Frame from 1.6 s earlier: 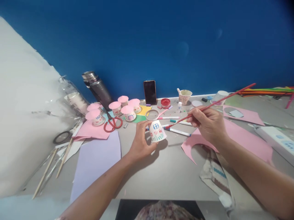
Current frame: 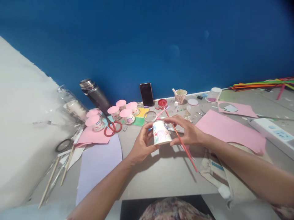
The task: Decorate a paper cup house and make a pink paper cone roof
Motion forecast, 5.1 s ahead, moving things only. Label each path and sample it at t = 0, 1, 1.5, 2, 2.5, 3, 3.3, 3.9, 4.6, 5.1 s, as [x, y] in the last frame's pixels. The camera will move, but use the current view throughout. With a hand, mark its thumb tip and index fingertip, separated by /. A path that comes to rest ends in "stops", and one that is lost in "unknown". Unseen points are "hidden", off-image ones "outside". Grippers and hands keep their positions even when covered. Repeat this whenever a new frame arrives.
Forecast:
white paper cup with house drawings: [161, 133] [157, 131] [161, 136] [154, 127] [140, 119] [135, 118] [140, 119] [145, 122] [158, 130] [146, 120]
long red paintbrush: [181, 140] [188, 131] [175, 144] [180, 126] [176, 106] [172, 97] [164, 81] [160, 84] [160, 81] [160, 81]
left hand: [162, 145]/[155, 124] [156, 144]/[152, 122] [160, 149]/[156, 123] [154, 139]/[147, 119] [142, 126]/[133, 118] [140, 124]/[129, 116] [143, 126]/[133, 116] [147, 130]/[138, 116] [157, 144]/[154, 122] [143, 130]/[140, 111]
right hand: [169, 146]/[162, 120] [170, 129]/[169, 113] [166, 146]/[160, 124] [178, 119]/[169, 107] [177, 101]/[169, 96] [161, 102]/[160, 105] [159, 92]/[161, 89] [158, 89]/[163, 90] [162, 144]/[157, 117] [182, 112]/[180, 113]

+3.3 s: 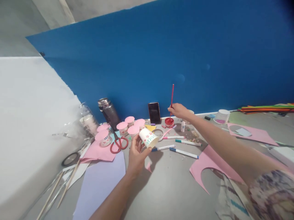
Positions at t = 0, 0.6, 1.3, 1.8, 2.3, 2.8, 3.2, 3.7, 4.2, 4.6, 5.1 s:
white paper cup with house drawings: [148, 137] [153, 141] [166, 151] [155, 139] [172, 123] [170, 124] [175, 125] [182, 125] [181, 129] stops
lavender paper sheet: [102, 180] [102, 180] [102, 180] [102, 180] [102, 180] [102, 180] [102, 180] [102, 180] [102, 180] [101, 191] [107, 190]
small white glue bottle: [183, 126] [183, 126] [183, 126] [183, 126] [183, 126] [183, 126] [185, 123] [188, 122] stops
left hand: [151, 145]/[142, 133] [155, 150]/[146, 134] [166, 167]/[162, 142] [152, 149]/[149, 129] [170, 129]/[172, 118] [170, 128]/[167, 118] [172, 130]/[173, 119] [179, 130]/[182, 120] [142, 147]/[143, 140] [131, 207]/[124, 181] [102, 160]/[103, 160]
right hand: [168, 111]/[169, 108] [166, 109]/[172, 110] [171, 169]/[166, 137] [191, 133]/[189, 134] [203, 131]/[203, 134] [187, 130]/[189, 125] [184, 126]/[185, 123] [187, 126]/[189, 125] [188, 127]/[190, 125] [196, 125]/[196, 118] [201, 118]/[200, 115]

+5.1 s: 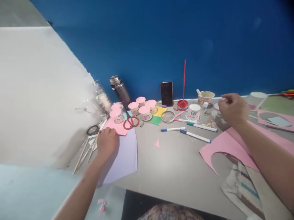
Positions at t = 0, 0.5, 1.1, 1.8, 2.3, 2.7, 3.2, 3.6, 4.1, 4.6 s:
right hand: [222, 101]/[221, 98] [215, 101]/[212, 100] [163, 125]/[162, 127] [124, 133]/[124, 127] unknown

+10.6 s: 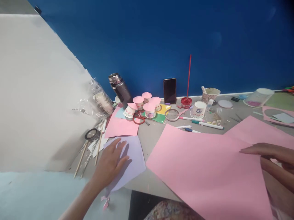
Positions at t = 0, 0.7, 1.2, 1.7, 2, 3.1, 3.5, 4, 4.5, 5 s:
whole pink paper sheet: hidden [196, 175] [198, 180] [177, 176] [173, 178] [181, 171] [179, 167] [177, 163] [177, 160] [182, 154]
lavender paper sheet: [126, 160] [118, 153] [115, 153] stops
white marker with blue cap: [192, 130] [192, 130] [192, 130] [192, 130] [189, 130] [208, 132] [217, 134] stops
white marker with blue cap: [184, 127] [184, 127] [184, 127] [184, 127] [182, 128] [186, 121] [190, 122] stops
left hand: [125, 156]/[126, 145] [129, 147]/[128, 143] [168, 178]/[172, 159] [169, 168]/[163, 151] [170, 162]/[167, 145] [207, 181]/[197, 150] [200, 217]/[210, 184] outside/[237, 195] [199, 191]/[211, 184] [174, 122]/[176, 124]

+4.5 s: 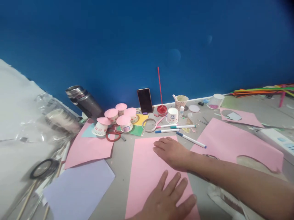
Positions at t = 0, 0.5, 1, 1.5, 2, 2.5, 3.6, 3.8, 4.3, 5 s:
whole pink paper sheet: [158, 177] [164, 173] stops
thin tape ring: [149, 125] [149, 125] [149, 148] [145, 151] [144, 150] [145, 150] [143, 148] stops
white marker with pink cap: [166, 126] [166, 126] [166, 126] [166, 126] [166, 126] [166, 126] [166, 126] [166, 126] [166, 126] [159, 124]
left hand: [183, 208]/[193, 197] [150, 135]/[153, 137] [143, 154]/[147, 158] [142, 161]/[144, 162] [145, 165]/[148, 157] [143, 166]/[147, 156] [141, 157]/[147, 155] [141, 157]/[146, 155] [143, 156]/[147, 157] [143, 158]/[144, 149]
right hand: [162, 154]/[156, 151] [160, 153]/[156, 153] [160, 153]/[156, 152] [162, 150]/[157, 151] [166, 150]/[159, 150] [166, 153]/[159, 152] [167, 144]/[165, 147] [190, 135]/[197, 137] [180, 124]/[182, 127] [166, 125]/[167, 127]

